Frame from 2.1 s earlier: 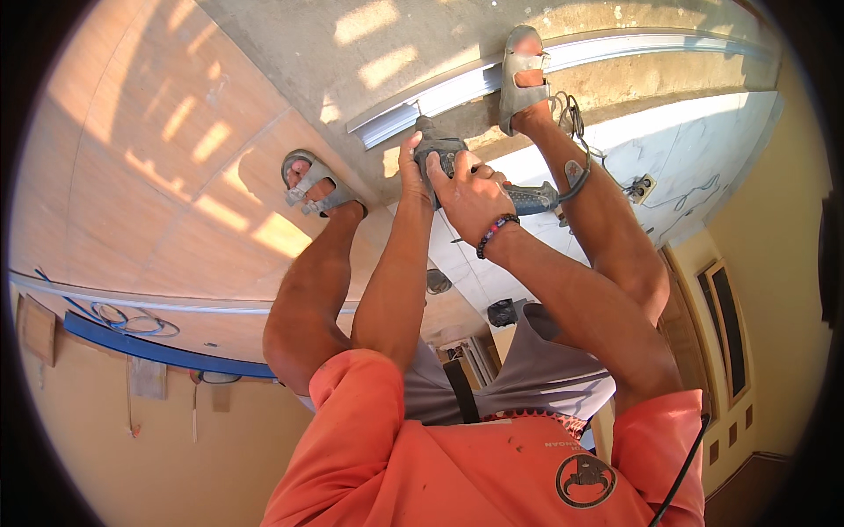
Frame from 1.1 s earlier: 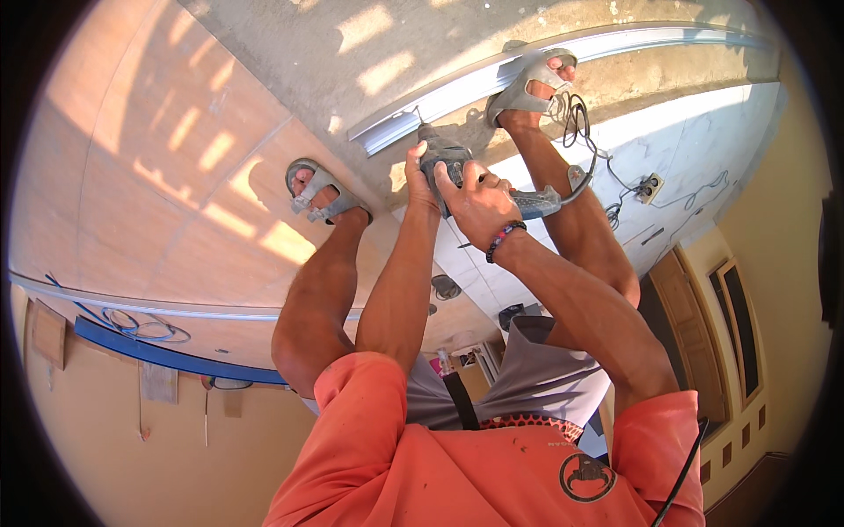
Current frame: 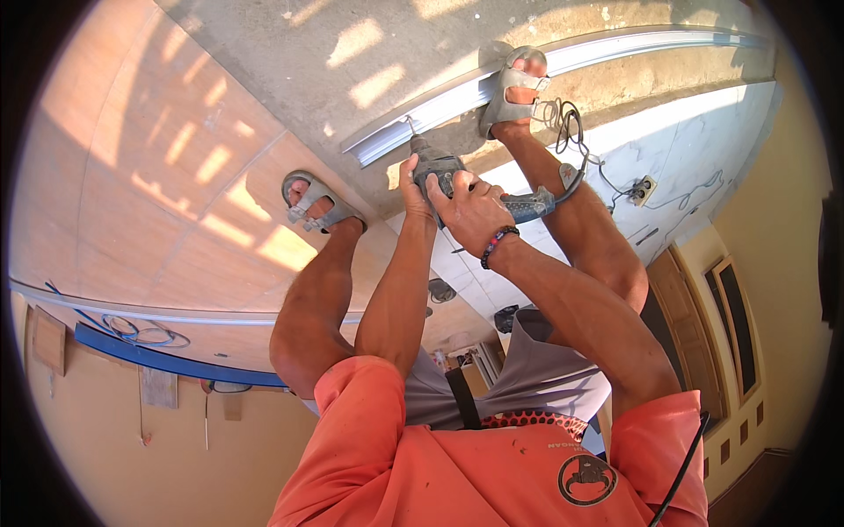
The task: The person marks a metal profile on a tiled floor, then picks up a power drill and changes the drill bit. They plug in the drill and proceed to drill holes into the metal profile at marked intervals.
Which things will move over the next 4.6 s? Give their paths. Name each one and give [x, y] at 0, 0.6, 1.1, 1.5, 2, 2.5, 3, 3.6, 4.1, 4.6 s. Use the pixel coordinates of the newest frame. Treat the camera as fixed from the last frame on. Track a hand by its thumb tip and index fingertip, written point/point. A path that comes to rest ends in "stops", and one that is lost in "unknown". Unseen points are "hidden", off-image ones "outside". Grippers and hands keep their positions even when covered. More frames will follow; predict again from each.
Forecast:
corded power drill: [450, 178] [449, 176] [451, 175] [449, 174] [445, 177] [449, 174] [519, 214] [588, 353] [594, 375] [574, 361]
left hand: [411, 156]/[437, 153] [412, 154]/[439, 154] [413, 153]/[435, 152] [414, 151]/[434, 152] [412, 152]/[429, 153] [409, 152]/[428, 153] [226, 283]/[226, 273] [209, 401]/[205, 389] [505, 424]/[479, 373] [641, 314]/[635, 290]
right hand: [458, 203]/[438, 175] [459, 202]/[437, 174] [458, 201]/[439, 174] [455, 202]/[439, 173] [453, 205]/[438, 174] [460, 201]/[442, 172] [553, 255]/[536, 199] [566, 371]/[599, 348] [580, 377]/[579, 366] [565, 356]/[560, 346]

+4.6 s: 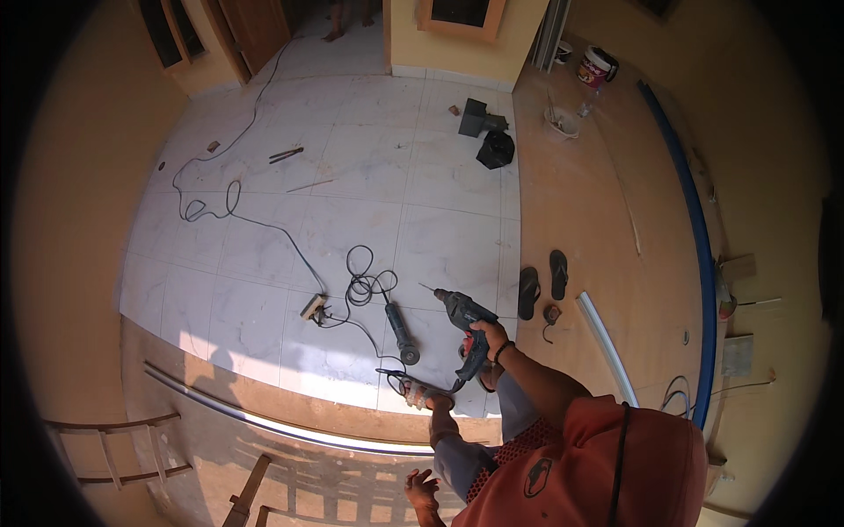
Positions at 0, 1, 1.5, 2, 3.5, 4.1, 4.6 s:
corded power drill: [467, 315] [443, 286] stops
claw hammer: hidden hidden hidden [555, 126] [555, 126] [583, 135] [612, 133]
left hand: [419, 475]/[417, 470] [453, 391]/[450, 383] [452, 384]/[450, 381] [391, 335]/[386, 330] [569, 127]/[562, 124] [595, 142]/[588, 147] [564, 137]/[554, 131]
right hand: [472, 326]/[470, 325] [452, 295]/[447, 296] [445, 301]/[443, 296] [521, 317]/[520, 320] [677, 163]/[677, 161] [609, 136]/[606, 143] [609, 138]/[607, 140]

